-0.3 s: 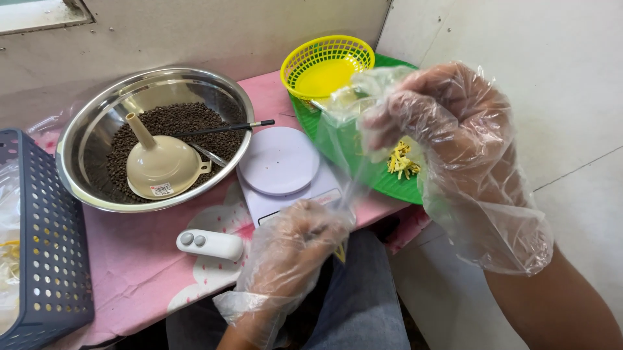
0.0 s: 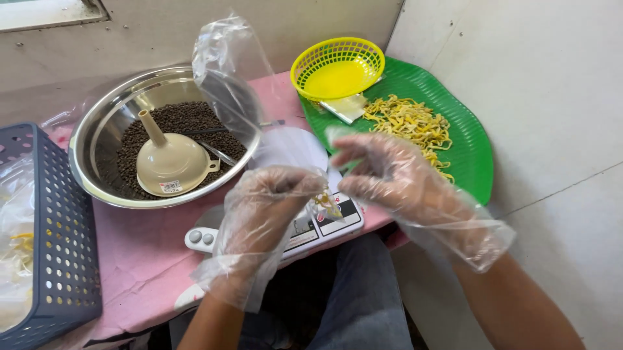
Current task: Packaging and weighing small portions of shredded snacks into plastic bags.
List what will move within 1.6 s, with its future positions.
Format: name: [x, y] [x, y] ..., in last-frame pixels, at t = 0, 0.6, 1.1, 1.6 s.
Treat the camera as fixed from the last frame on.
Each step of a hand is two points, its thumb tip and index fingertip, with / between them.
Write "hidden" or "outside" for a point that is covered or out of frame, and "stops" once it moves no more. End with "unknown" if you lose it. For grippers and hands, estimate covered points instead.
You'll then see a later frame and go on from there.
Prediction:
clear plastic bag with snack shreds: [277, 136] [276, 117] [283, 118] [283, 122]
left hand: [323, 181]/[319, 189] [294, 150]/[283, 161] [281, 143]/[278, 143] [276, 156]/[273, 155]
right hand: [343, 183]/[335, 142] [303, 158]/[298, 156] [298, 169]/[297, 166] [313, 162]/[303, 153]

